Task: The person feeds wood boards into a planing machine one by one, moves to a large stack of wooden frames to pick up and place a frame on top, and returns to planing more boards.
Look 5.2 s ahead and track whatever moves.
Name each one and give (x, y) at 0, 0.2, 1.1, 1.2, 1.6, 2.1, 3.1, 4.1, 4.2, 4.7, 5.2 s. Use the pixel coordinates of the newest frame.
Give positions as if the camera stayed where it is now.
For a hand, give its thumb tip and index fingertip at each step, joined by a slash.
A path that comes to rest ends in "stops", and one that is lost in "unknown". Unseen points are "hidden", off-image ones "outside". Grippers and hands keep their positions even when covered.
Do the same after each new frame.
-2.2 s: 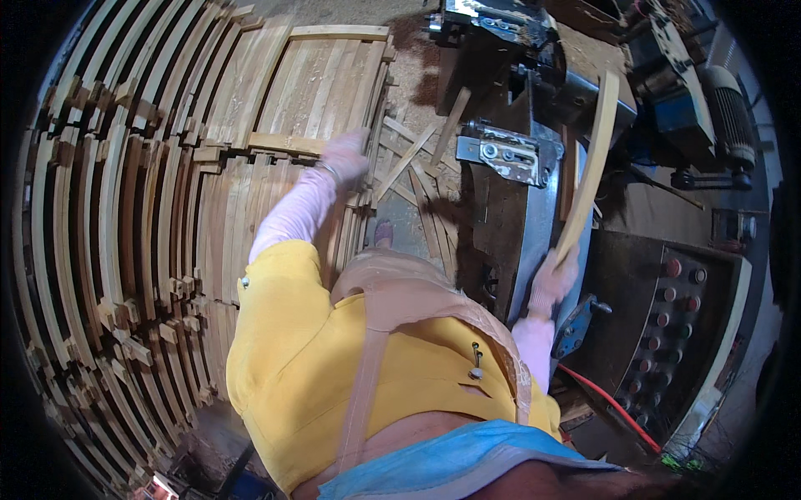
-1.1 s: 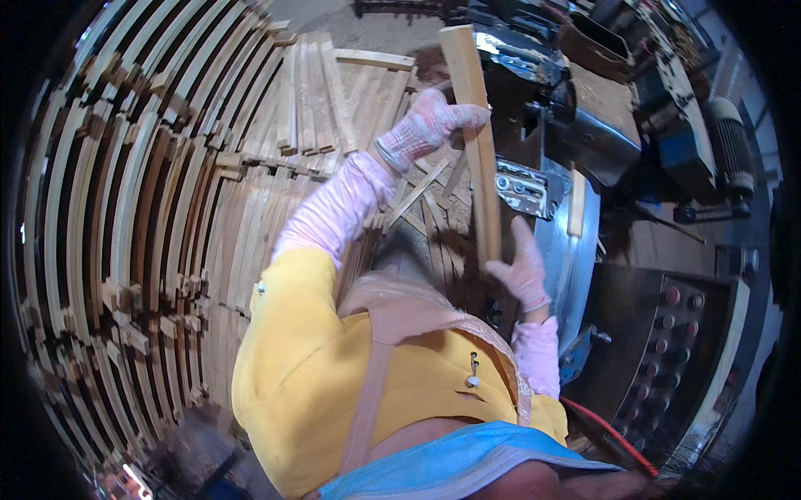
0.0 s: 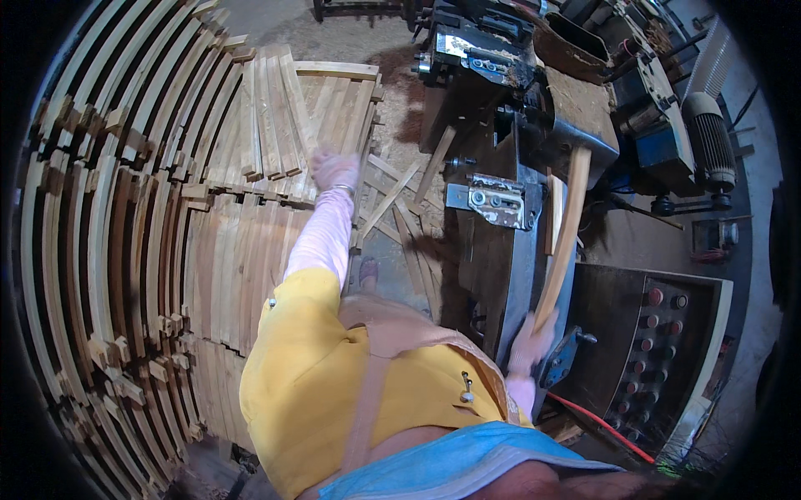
curved tan wooden slat: (567, 237) (541, 317) (557, 218) hidden hidden hidden hidden hidden hidden hidden hidden
pale wooden slat: (279, 112) (279, 112) (518, 207) (522, 266) (553, 261) hidden hidden hidden hidden hidden hidden
curved wooden slat: (298, 106) (306, 103) (538, 225) (538, 282) (593, 260) (545, 271) (555, 199) hidden hidden hidden hidden
brown wooden slat: hidden hidden hidden hidden (320, 265) (321, 258) (527, 254) (554, 198) (554, 198) hidden hidden
curved light wooden slat: hidden hidden hidden hidden hidden hidden (287, 125) (280, 100) (279, 99) (269, 110) (448, 143)
left hand: (356, 157)/(326, 146) (335, 162)/(304, 154) (478, 337)/(477, 311) (483, 346)/(495, 319) (398, 298)/(394, 267) (326, 277)/(317, 262) (484, 203)/(468, 178) (293, 150)/(284, 147) (293, 151)/(285, 147) (295, 156)/(289, 154) (324, 132)/(286, 120)
right hand: (529, 318)/(554, 311) (505, 391)/(526, 385) (491, 313)/(528, 290) (495, 356)/(521, 336) (537, 322)/(562, 317) (520, 340)/(541, 329) (501, 343)/(521, 325) (509, 254)/(521, 240) (505, 256)/(518, 241) (489, 279)/(497, 263) (463, 212)/(467, 199)

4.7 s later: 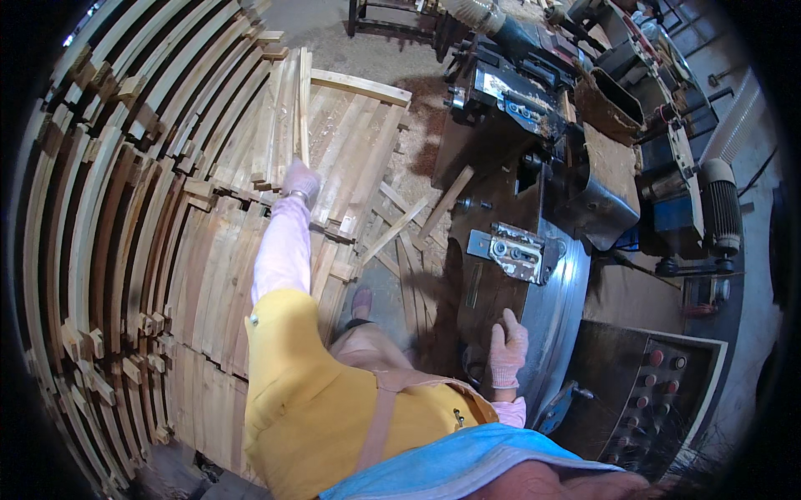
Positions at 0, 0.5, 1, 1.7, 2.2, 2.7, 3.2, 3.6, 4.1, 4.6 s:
curved light wooden slat: (290, 119) (480, 187) (556, 324) (570, 253) hidden hidden hidden hidden hidden hidden
curved light wooden slat: (265, 125) (265, 125) (279, 114) (525, 217) (564, 288) (575, 270) hidden hidden hidden hidden
pale wooden slat: hidden hidden (288, 118) (288, 118) (289, 157) (487, 209) (560, 319) (568, 290) hidden hidden
pale wooden slat: hidden hidden hidden (268, 125) (277, 155) (465, 203) (462, 214) (505, 230) (550, 336) (566, 290)
light wooden board: hidden hidden hidden hidden (295, 123) (295, 123) (295, 123) (295, 123) (296, 110) (345, 113)
light wooden board: (304, 110) (308, 118) (308, 118) (308, 118) (308, 118) (308, 118) (308, 118) (308, 118) (311, 110) (353, 116)
left hand: (308, 172)/(301, 169) (343, 152)/(305, 132) (281, 164)/(264, 162) (347, 160)/(320, 143) (301, 203)/(271, 191) (455, 304)/(421, 256) (443, 304)/(429, 269) (482, 324)/(478, 305) (342, 174)/(302, 150) (371, 187)/(377, 189)
right hand: (496, 329)/(506, 313) (482, 260)/(486, 246) (529, 387)/(546, 381) (522, 312)/(524, 304) (552, 333)/(559, 332) (452, 261)/(464, 238) (534, 376)/(552, 363) (490, 272)/(505, 248) (525, 392)/(545, 384) (544, 269)/(554, 256)

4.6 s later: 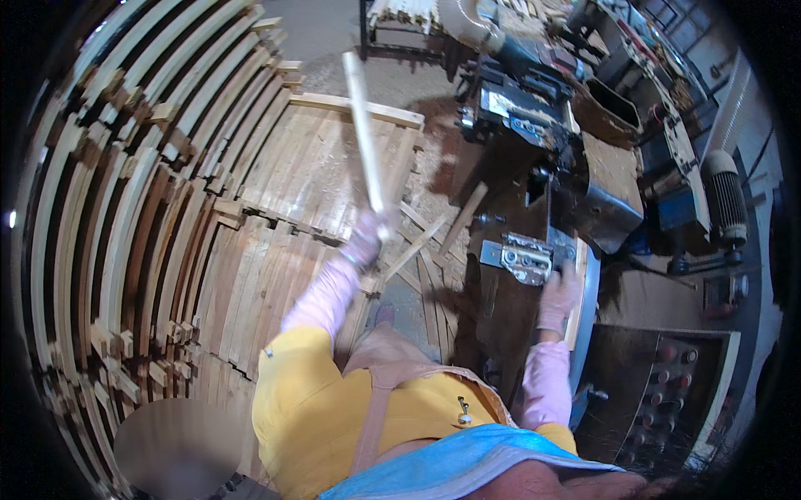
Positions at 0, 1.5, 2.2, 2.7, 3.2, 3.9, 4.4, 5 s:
light wooden board: (362, 140) (580, 270) hidden hidden hidden hidden hidden hidden
light wooden board: (369, 142) (550, 228) (577, 294) (582, 267) hidden hidden hidden hidden
yellowish wooden spacer stick: (358, 107) (358, 107) (310, 151) (494, 204) (577, 371) (573, 337) (572, 324) hidden
pale wooden spacer stick: hidden (305, 167) (303, 153) (486, 212) (562, 368) hidden hidden hidden
left hand: (389, 206)/(395, 208) (477, 271)/(474, 239) (327, 208)/(301, 191) (481, 331)/(474, 292) (459, 368)/(465, 345) (408, 392)/(402, 374) (378, 391)/(371, 371) (371, 431)/(357, 419)
right hand: (555, 275)/(564, 262) (519, 292)/(523, 280) (568, 320)/(573, 318) (469, 307)/(491, 273) (527, 425)/(549, 414) (541, 378)/(557, 367) (529, 333)/(545, 321) (547, 264)/(557, 252)

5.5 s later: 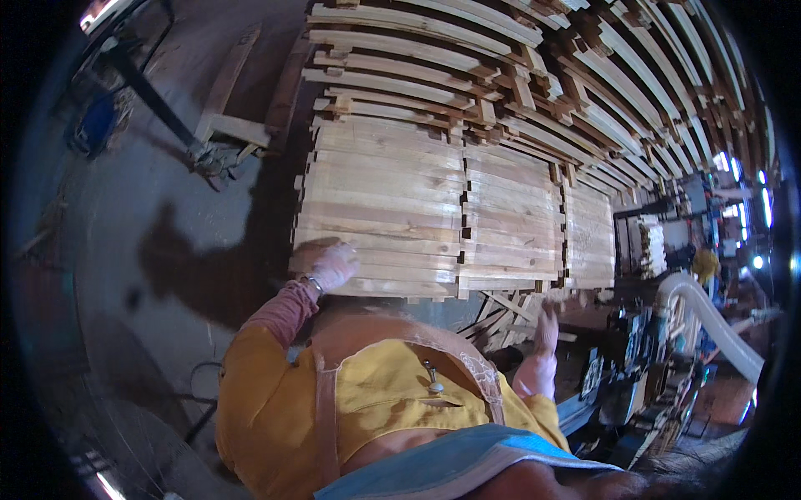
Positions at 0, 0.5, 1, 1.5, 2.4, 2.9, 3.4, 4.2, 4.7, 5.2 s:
thin loose wooden slat: hidden hidden hidden hidden hidden hidden hidden hidden outside (342, 136)
left hand: (363, 264)/(361, 246) (346, 58)/(318, 21) outside outside outside unknown
right hand: (540, 326)/(549, 317) (516, 102)/(534, 102) (508, 108)/(512, 106) (485, 92)/(496, 103) (484, 90)/(497, 96) unknown

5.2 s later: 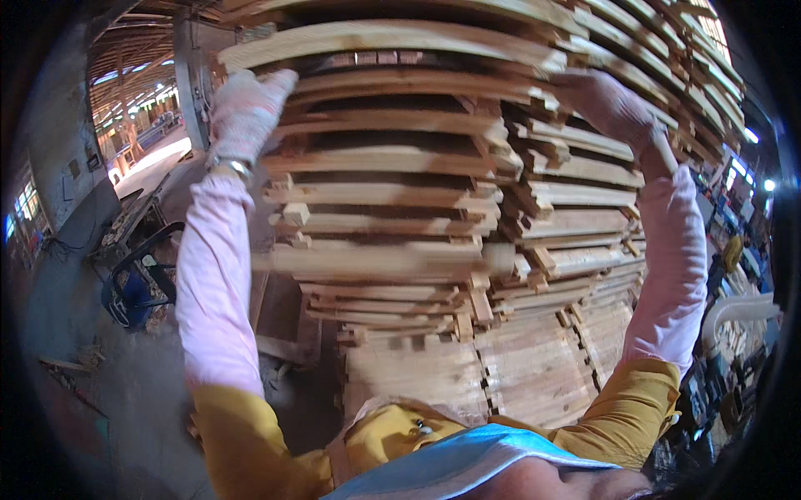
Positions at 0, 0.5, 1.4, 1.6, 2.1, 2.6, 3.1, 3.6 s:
left hand: (286, 78)/(248, 88) (295, 60)/(249, 69) outside outside outside outside unknown
right hand: (553, 96)/(547, 88) (578, 74)/(581, 67) outside outside outside outside outside outside

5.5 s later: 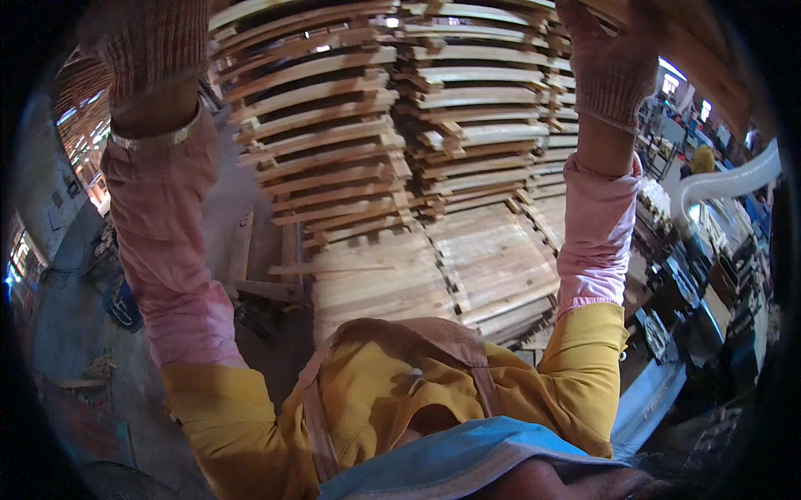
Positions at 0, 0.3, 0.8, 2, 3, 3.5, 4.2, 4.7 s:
layered bundle of wooden slats: (651, 31) (508, 64) (551, 248) (569, 247) stops
brown wooden board: hidden hidden (583, 293) (610, 342) (656, 378) (672, 386) hidden hidden
tan wooden board: hidden hidden hidden (591, 249) (588, 243) (608, 232) (650, 412) (674, 378)
white-edged wooden board: hidden hidden (590, 278) (619, 283) (619, 283) (619, 283) (610, 289) (635, 281)
right hand: (655, 26)/(632, 2) (649, 155)/(663, 142) (581, 299)/(586, 295) (574, 335)/(579, 338) (659, 359)/(667, 372) (664, 385)/(671, 385) (612, 445)/(629, 442) (656, 348)/(661, 345)

